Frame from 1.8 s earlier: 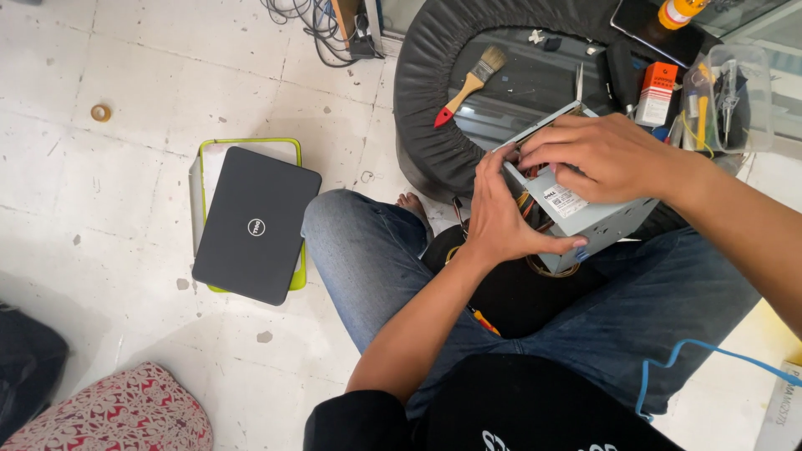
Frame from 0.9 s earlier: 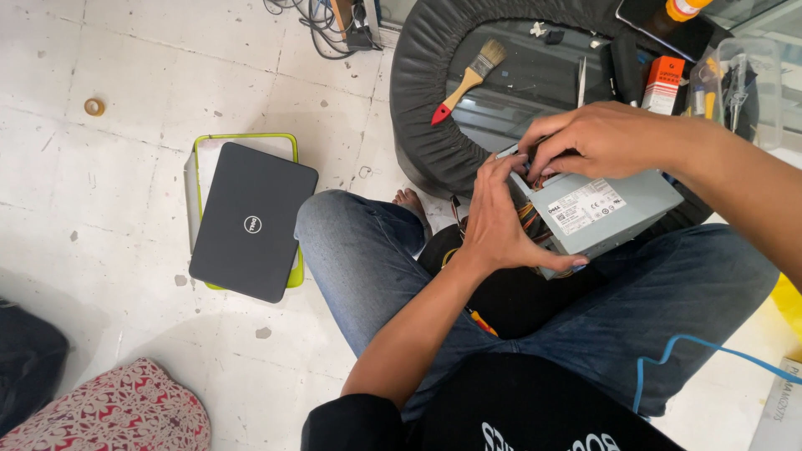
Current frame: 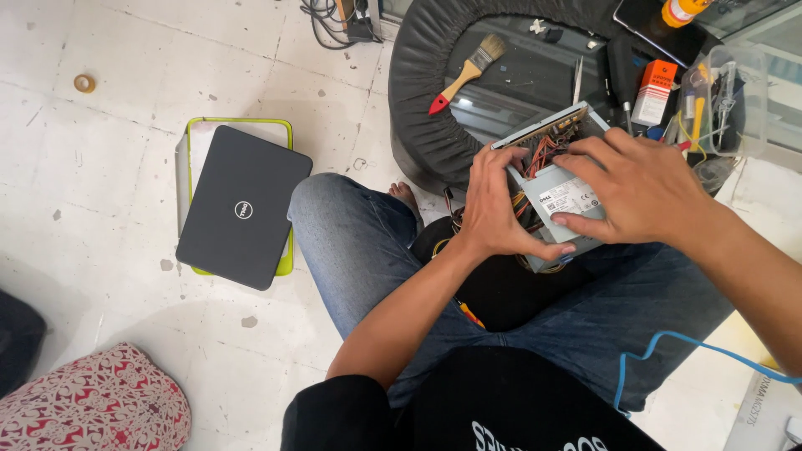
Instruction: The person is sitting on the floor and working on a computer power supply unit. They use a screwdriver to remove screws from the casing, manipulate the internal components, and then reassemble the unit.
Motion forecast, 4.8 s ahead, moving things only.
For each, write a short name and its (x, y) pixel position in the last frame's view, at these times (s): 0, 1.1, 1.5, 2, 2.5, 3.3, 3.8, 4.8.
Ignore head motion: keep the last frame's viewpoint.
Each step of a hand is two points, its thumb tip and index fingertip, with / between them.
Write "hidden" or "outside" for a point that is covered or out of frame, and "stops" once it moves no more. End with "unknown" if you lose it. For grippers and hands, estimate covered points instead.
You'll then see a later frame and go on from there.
grey metal power supply unit with cables: (566, 188) (566, 182) (567, 169) (559, 114) (562, 126) (574, 127) (572, 137) (573, 138)
large screwdriver with translucent purple-grey handle: hidden hidden hidden (601, 197) (601, 197) (601, 197) (620, 202) (607, 136)
left hand: (569, 249)/(523, 154) (564, 227)/(508, 144) (551, 179)/(487, 100) (507, 76)/(475, 62) (594, 79)/(555, 41) (623, 70)/(543, 75) (630, 77)/(544, 88) (632, 78)/(542, 94)
right hand: (555, 221)/(561, 157) (584, 163)/(611, 121) (645, 132)/(607, 148) (640, 66)/(622, 71) (651, 123)/(664, 101) (627, 202)/(608, 172) (632, 196)/(629, 176) (645, 129)/(629, 161)

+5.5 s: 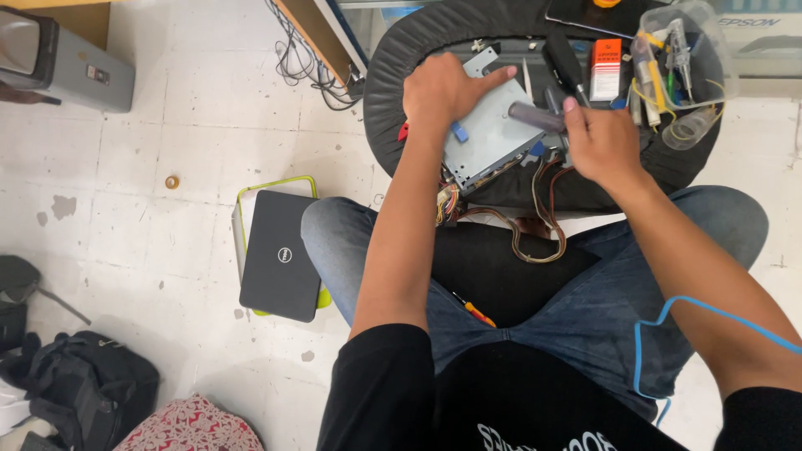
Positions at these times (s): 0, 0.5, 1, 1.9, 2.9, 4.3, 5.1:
grey metal power supply unit with cables: (490, 125) (493, 121) (489, 123) (488, 121) (487, 127) (482, 131) (451, 151)
large screwdriver with translucent purple-grey handle: (541, 119) (476, 162) (517, 153) (495, 156) (542, 116) (564, 140) (464, 213)
left hand: (516, 70)/(455, 100) (474, 53)/(456, 88) (459, 51)/(459, 78) (458, 53)/(456, 72) (491, 65)/(461, 66) (473, 89)/(442, 96) (493, 74)/(466, 87)
right hand: (570, 106)/(578, 139) (495, 186)/(502, 195) (515, 186)/(509, 195) (510, 194)/(509, 182) (570, 141)/(568, 144) (548, 170)/(537, 172) (488, 218)/(485, 221)

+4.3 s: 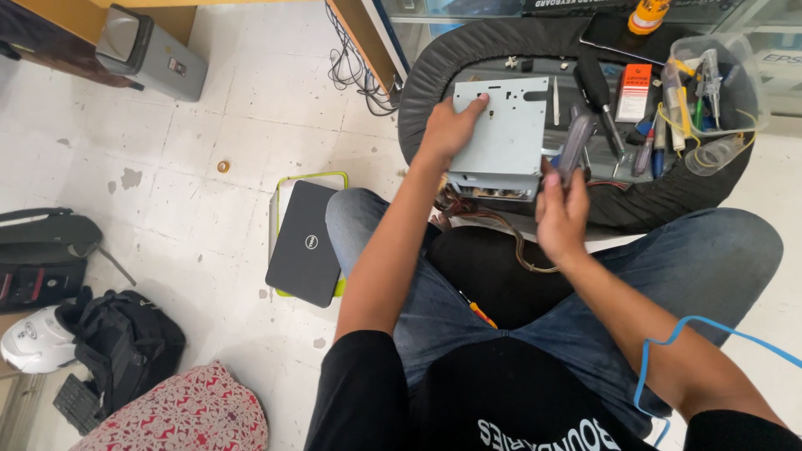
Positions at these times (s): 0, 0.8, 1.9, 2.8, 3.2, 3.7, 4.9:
grey metal power supply unit with cables: (499, 135) (469, 151) (474, 149) (472, 143) stops
large screwdriver with translucent purple-grey handle: (573, 148) (474, 209) (571, 127) (525, 72) (519, 80) (531, 144) (487, 150)
left hand: (493, 94)/(467, 101) (513, 83)/(489, 95) (505, 78)/(487, 107) (422, 42)/(433, 37) (415, 44)/(430, 39) (411, 49)/(436, 45) (411, 116)/(423, 111)
right hand: (555, 175)/(545, 177) (495, 215)/(493, 220) (565, 116)/(566, 151) (541, 50)/(548, 79) (542, 59)/(541, 91) (551, 118)/(561, 143) (500, 170)/(506, 183)

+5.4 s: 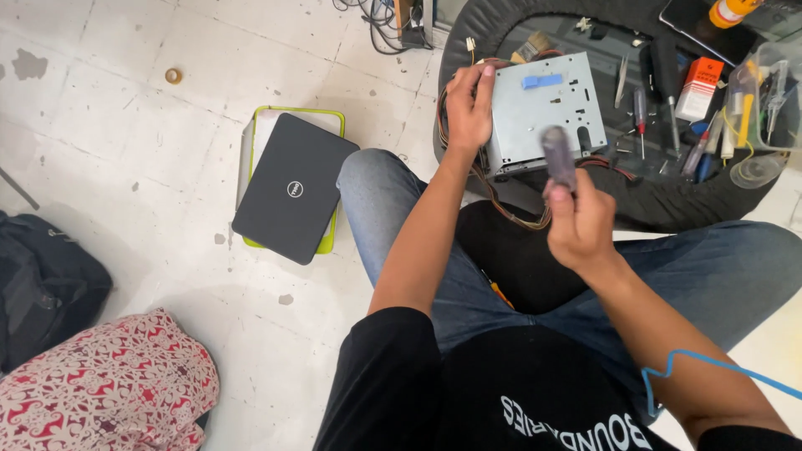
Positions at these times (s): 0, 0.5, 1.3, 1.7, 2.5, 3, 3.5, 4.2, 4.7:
large screwdriver with translucent purple-grey handle: (559, 160) (572, 104) (594, 41) (596, 40) (605, 37) (607, 33) (609, 33) (559, 124) (532, 142)
left hand: (488, 72)/(505, 67) (483, 156)/(482, 150) (489, 162)/(484, 157) (490, 160)/(486, 157) (490, 160)/(489, 153) (493, 158)/(486, 147) (493, 158)/(486, 151) (497, 161)/(478, 146) (498, 156)/(475, 143)
right hand: (553, 190)/(546, 193) (577, 134)/(587, 120) (596, 69)/(598, 84) (597, 67)/(596, 80) (604, 68)/(598, 87) (607, 63)/(598, 83) (609, 62)/(596, 78) (566, 158)/(571, 149) (558, 174)/(561, 171)

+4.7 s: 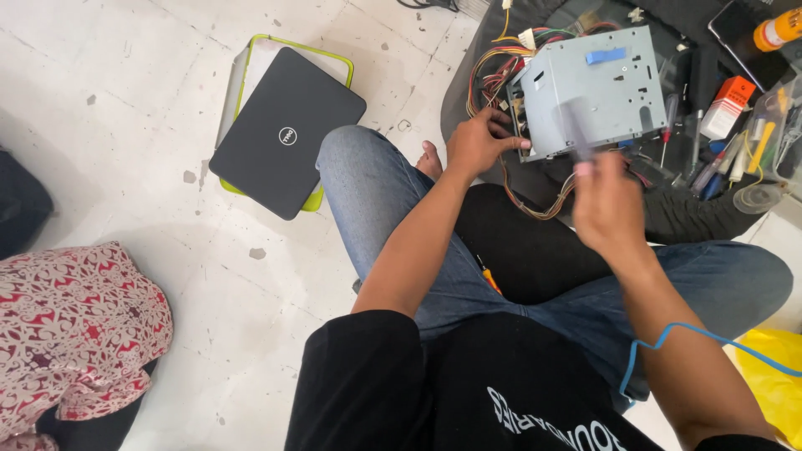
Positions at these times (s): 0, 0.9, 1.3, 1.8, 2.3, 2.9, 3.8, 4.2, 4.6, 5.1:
large screwdriver with translucent purple-grey handle: (578, 132) (612, 130) (618, 129) (594, 138) (593, 55) (573, 63) (587, 149) (576, 155) (577, 152) (583, 138)
left hand: (530, 141)/(504, 122) (530, 145)/(508, 130) (526, 147)/(508, 130) (499, 102)/(501, 91) (513, 88)/(507, 83) (511, 88)/(508, 84) (566, 87)/(510, 71) (568, 90)/(516, 71) stops
right hand: (600, 170)/(599, 167) (613, 166)/(631, 135) (615, 174)/(639, 132) (608, 178)/(618, 143) (636, 25)/(629, 56) (613, 9)/(611, 7) (634, 116)/(656, 103) (621, 133)/(637, 125) (620, 129)/(645, 123) (628, 114)/(655, 112)

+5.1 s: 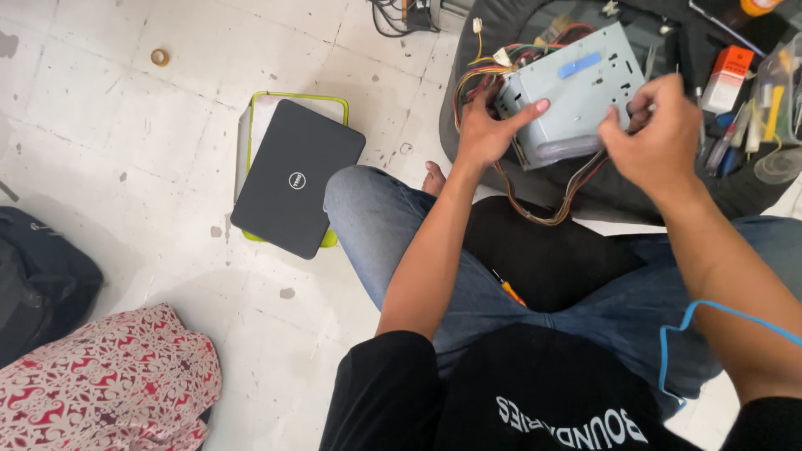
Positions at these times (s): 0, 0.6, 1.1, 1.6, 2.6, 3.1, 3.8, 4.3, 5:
grey metal power supply unit with cables: (571, 95) (576, 104) (596, 95) (589, 98) (612, 118) (551, 125) (557, 122) (544, 124) (540, 127)
large screwdriver with translucent purple-grey handle: (574, 147) (623, 140) (686, 98) (684, 95) (614, 115) (601, 99) (596, 102) (590, 100) (595, 105)
left hand: (541, 111)/(496, 92) (544, 109)/(497, 93) (589, 125)/(544, 60) (577, 163)/(594, 62) (624, 157)/(631, 66) (614, 99)/(592, 73) (629, 91)/(612, 73) (614, 89)/(607, 76) (620, 77)/(592, 83)
right hand: (615, 117)/(640, 112) (642, 105)/(657, 125) (722, 80)/(717, 121) (708, 74)/(704, 113) (619, 134)/(607, 137) (573, 125)/(582, 122) (572, 125)/(573, 122) stops

